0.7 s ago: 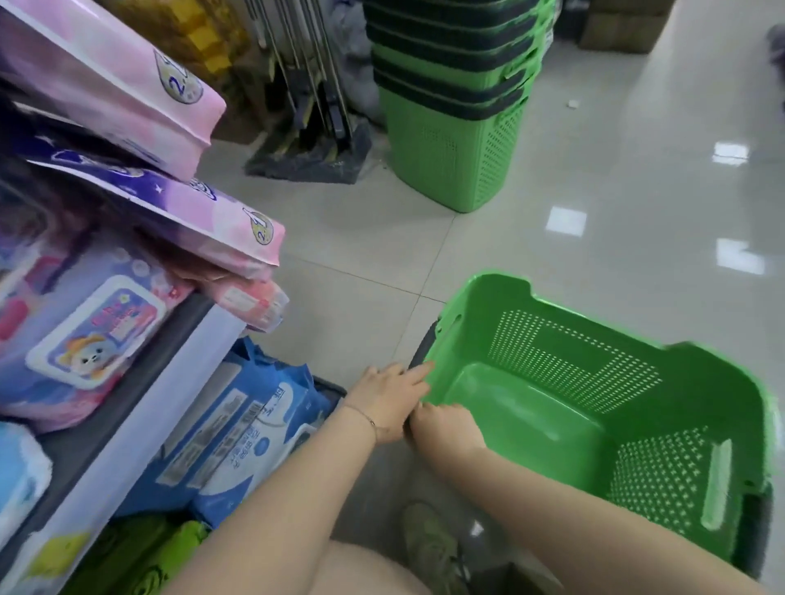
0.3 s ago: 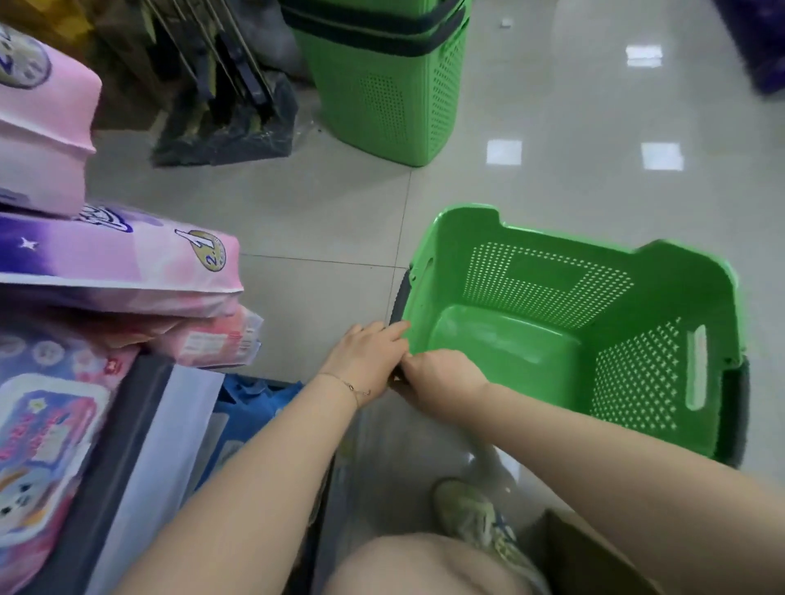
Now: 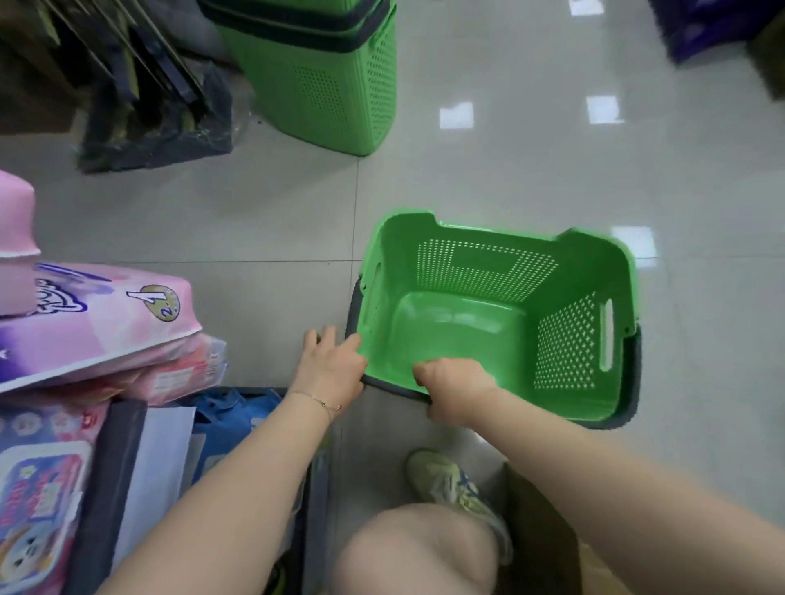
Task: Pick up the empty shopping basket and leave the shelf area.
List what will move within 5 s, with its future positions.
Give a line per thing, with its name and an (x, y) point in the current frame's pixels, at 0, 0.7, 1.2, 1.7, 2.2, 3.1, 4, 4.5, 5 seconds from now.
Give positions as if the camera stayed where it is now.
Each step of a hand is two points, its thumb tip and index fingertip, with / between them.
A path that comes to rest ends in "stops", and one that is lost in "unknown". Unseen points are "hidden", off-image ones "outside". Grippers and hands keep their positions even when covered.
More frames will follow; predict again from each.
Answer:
green plastic shopping basket: (494, 319) (521, 313) (614, 208) outside outside outside outside outside outside
left hand: (363, 374)/(355, 364) (426, 302)/(423, 302) (475, 185)/(472, 179) outside outside outside outside outside outside
right hand: (434, 395)/(425, 378) (583, 317)/(570, 308) (681, 189)/(680, 176) outside outside outside outside outside outside

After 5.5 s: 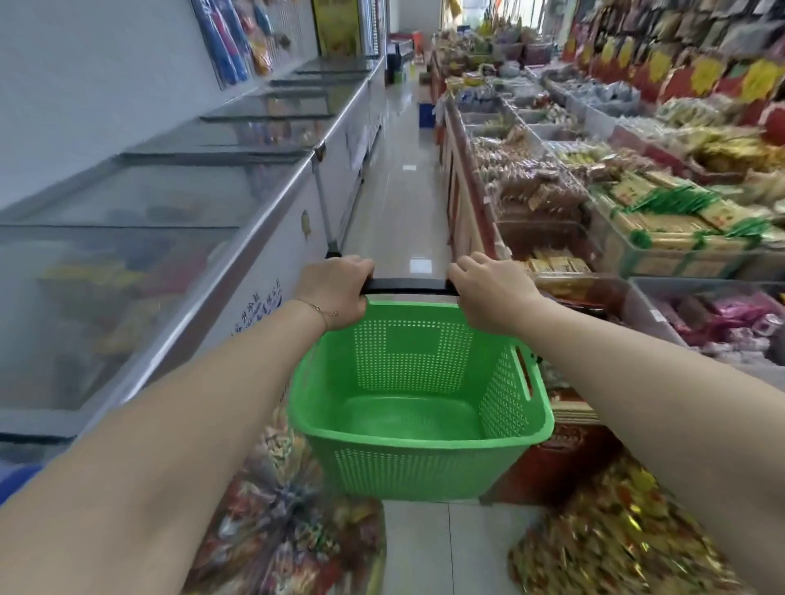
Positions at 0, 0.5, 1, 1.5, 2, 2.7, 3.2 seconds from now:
green plastic shopping basket: (417, 399) (405, 277) (412, 214) (402, 177) (411, 159) (408, 154) (411, 181)
left hand: (361, 288)/(362, 282) (368, 217)/(370, 214) (382, 187)/(386, 185) (380, 158)/(383, 157) (393, 149)/(395, 149) (396, 151)/(397, 151) (397, 179)/(399, 179)
right hand: (464, 287)/(455, 276) (430, 219)/(426, 215) (428, 185)/(426, 183) (415, 157)/(414, 156) (422, 151)/(421, 149) (420, 152)/(419, 150) (419, 182)/(419, 181)

